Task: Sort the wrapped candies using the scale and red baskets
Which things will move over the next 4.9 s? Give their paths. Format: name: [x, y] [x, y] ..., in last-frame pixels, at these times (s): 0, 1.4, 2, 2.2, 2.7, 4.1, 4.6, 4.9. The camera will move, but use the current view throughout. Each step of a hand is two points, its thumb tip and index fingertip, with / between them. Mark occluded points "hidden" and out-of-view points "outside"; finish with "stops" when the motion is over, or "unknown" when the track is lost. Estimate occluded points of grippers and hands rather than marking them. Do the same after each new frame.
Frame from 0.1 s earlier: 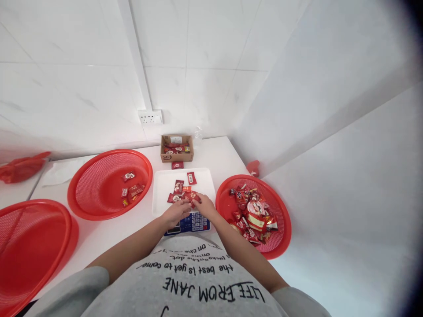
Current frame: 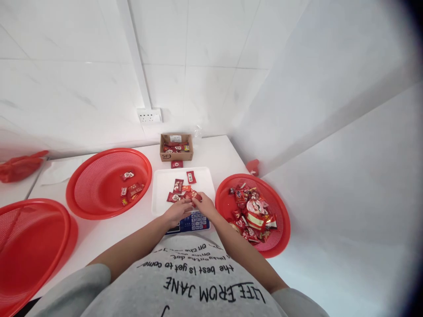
red candy packets: [196, 196] [202, 198] [211, 199] [214, 203] [236, 211] hidden hidden hidden
bunch of small red candies: [179, 188] [179, 188] [181, 187] [186, 181] [185, 183] [184, 191] [182, 192] [186, 188]
left hand: [194, 202]/[194, 201] [199, 205]/[205, 196] [184, 199]/[183, 180] [194, 197]/[195, 181] [196, 197]/[197, 185] [179, 209]/[176, 196] [183, 204]/[179, 189] [194, 199]/[192, 183]
right hand: [194, 198]/[194, 194] [199, 196]/[200, 195] [213, 199]/[216, 198] [217, 203]/[219, 201] [237, 207]/[239, 205] [228, 192]/[229, 186] [211, 216]/[214, 200] [213, 223]/[217, 206]

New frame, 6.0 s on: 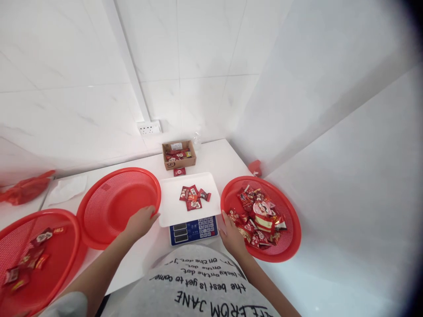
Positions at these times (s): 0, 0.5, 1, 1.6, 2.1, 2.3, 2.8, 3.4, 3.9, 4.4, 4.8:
bunch of small red candies: [191, 197] [192, 196] [189, 194] [142, 188] [140, 209] stops
small dark red candy: [205, 195] [205, 195] [205, 195] [205, 195] [211, 197] [207, 196] [131, 191] stops
left hand: [159, 214]/[156, 216] [201, 207]/[200, 190] [191, 196]/[192, 195] [147, 187]/[141, 183] [204, 204]/[208, 196] [201, 200]/[206, 198] [154, 213]/[151, 204] [147, 220]/[145, 210] [157, 216]/[155, 206] [163, 219]/[161, 209] [169, 218]/[168, 209]
right hand: [222, 229]/[222, 212] [222, 228]/[222, 211] [223, 228]/[223, 211] [227, 228]/[223, 212] [228, 224]/[225, 208] [228, 224]/[226, 208] [228, 223]/[225, 208] [236, 221]/[229, 218] [236, 209]/[241, 197] [233, 208]/[230, 199] [243, 201]/[239, 198]

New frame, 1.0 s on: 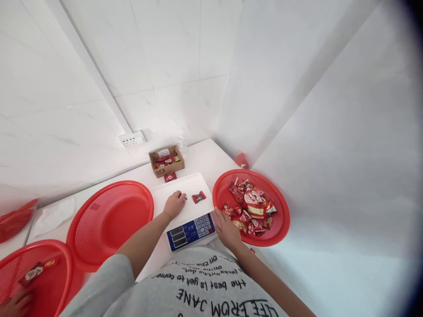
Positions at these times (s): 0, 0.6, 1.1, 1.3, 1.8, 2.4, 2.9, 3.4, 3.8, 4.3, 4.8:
bunch of small red candies: [181, 197] [132, 200] [132, 223] stops
small dark red candy: [199, 197] [199, 197] [200, 196] [196, 196] [119, 206] stops
flat red packet: hidden hidden hidden hidden hidden hidden hidden hidden [235, 196] [205, 191] [184, 208]
left hand: [184, 200]/[185, 198] [138, 198]/[131, 196] [196, 205]/[199, 196] [193, 201]/[198, 198] [148, 224]/[145, 215] [142, 231]/[139, 223] [151, 225]/[148, 216] [157, 227]/[155, 217] [163, 224]/[161, 216] [167, 225]/[164, 216] [166, 227]/[164, 217]
right hand: [218, 225]/[216, 208] [222, 224]/[216, 208] [222, 220]/[218, 205] [222, 220]/[218, 205] [222, 218]/[218, 205] [230, 215]/[224, 213] [229, 204]/[232, 191] [226, 203]/[222, 195] [234, 194]/[230, 193] [224, 184]/[220, 179] [222, 199]/[227, 190]

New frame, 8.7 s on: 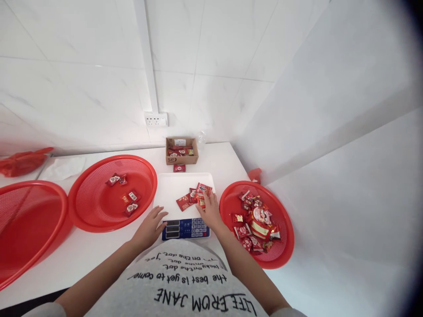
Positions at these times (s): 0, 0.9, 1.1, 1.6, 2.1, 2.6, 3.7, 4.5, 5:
large red mesh basket: [28, 231] [28, 231] [28, 231] [28, 231] [28, 231] [28, 231] [28, 231] [28, 231] [71, 241]
red mesh basket: [112, 193] [112, 193] [112, 193] [112, 193] [112, 193] [112, 193] hidden [58, 171] [60, 170]
red and white candy packets: [200, 191] [185, 187] [187, 184] [181, 181] [179, 185] [177, 186] [175, 191] stops
red and gold snack packet: [202, 201] [198, 201] [200, 197] [197, 190] [194, 185] stops
left hand: [165, 222]/[168, 214] [191, 218]/[198, 198] [196, 209]/[201, 195] [196, 209]/[200, 188] [198, 194]/[194, 182] [198, 201]/[196, 185] unknown
right hand: [198, 205]/[204, 192] [220, 223]/[225, 213] [219, 224]/[224, 215] [219, 226]/[223, 215] [220, 231]/[223, 213] [219, 231]/[223, 213] [219, 224]/[226, 211] [220, 221]/[227, 209] [223, 232]/[226, 216]

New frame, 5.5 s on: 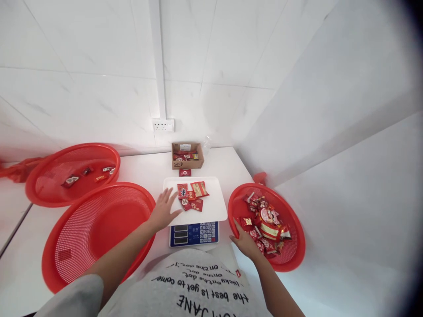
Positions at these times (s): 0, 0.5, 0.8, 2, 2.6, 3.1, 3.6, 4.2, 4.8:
large red mesh basket: [100, 238] [100, 238] [100, 238] [100, 238] [100, 238] [100, 238] [98, 242] [98, 196] [100, 192]
flat red packet: [196, 204] [196, 204] [196, 204] [197, 198] [186, 193] [117, 205] stops
red and white candy packets: [184, 195] [184, 193] [165, 190] hidden hidden [144, 227] hidden hidden hidden
red and gold snack packet: [200, 188] [200, 188] [200, 188] [200, 188] [190, 186] [143, 194] [135, 188] stops
left hand: [179, 209]/[177, 191] [188, 199]/[192, 192] [169, 190]/[168, 187] [201, 201]/[205, 191] [192, 185]/[190, 182] [143, 195]/[141, 191] [161, 238]/[158, 214] [138, 209]/[142, 194] [191, 224]/[191, 215]
right hand: [232, 235]/[233, 218] [232, 234]/[234, 217] [232, 234]/[234, 217] [231, 234]/[233, 218] [232, 234]/[234, 218] [232, 234]/[234, 219] [232, 233]/[234, 218] [231, 237]/[233, 220] [252, 225]/[252, 217]

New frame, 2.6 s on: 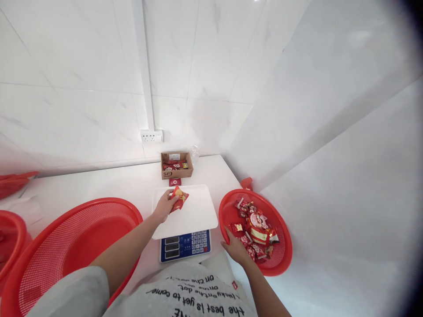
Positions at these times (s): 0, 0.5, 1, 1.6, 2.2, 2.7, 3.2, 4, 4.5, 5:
large red mesh basket: [74, 257] [74, 257] [77, 267] [79, 213] [82, 209] stops
red basket full of candies: [256, 232] [255, 231] [254, 230] [253, 231] [253, 238] [256, 237] [258, 229] [255, 223] stops
flat red packet: [176, 203] [100, 222] stops
red and gold snack packet: [179, 196] [130, 208] [121, 202] stops
handful of red and pink candies: hidden hidden hidden hidden hidden hidden [245, 213] [236, 211] [238, 233] [243, 222]
left hand: [181, 195]/[179, 192] [129, 209]/[128, 205] [149, 254]/[146, 228] [124, 225]/[129, 208] [180, 236]/[180, 226] [228, 242]/[225, 247] [235, 236]/[229, 236] [238, 239]/[230, 242] [237, 239]/[229, 242] [236, 238]/[227, 243]
right hand: [223, 242]/[224, 226] [222, 242]/[224, 227] [222, 242]/[224, 226] [222, 246]/[223, 228] [241, 231]/[241, 223] [236, 214]/[234, 206] [249, 250]/[247, 251] [234, 208]/[232, 200] [241, 251]/[227, 234] [239, 227]/[234, 220]

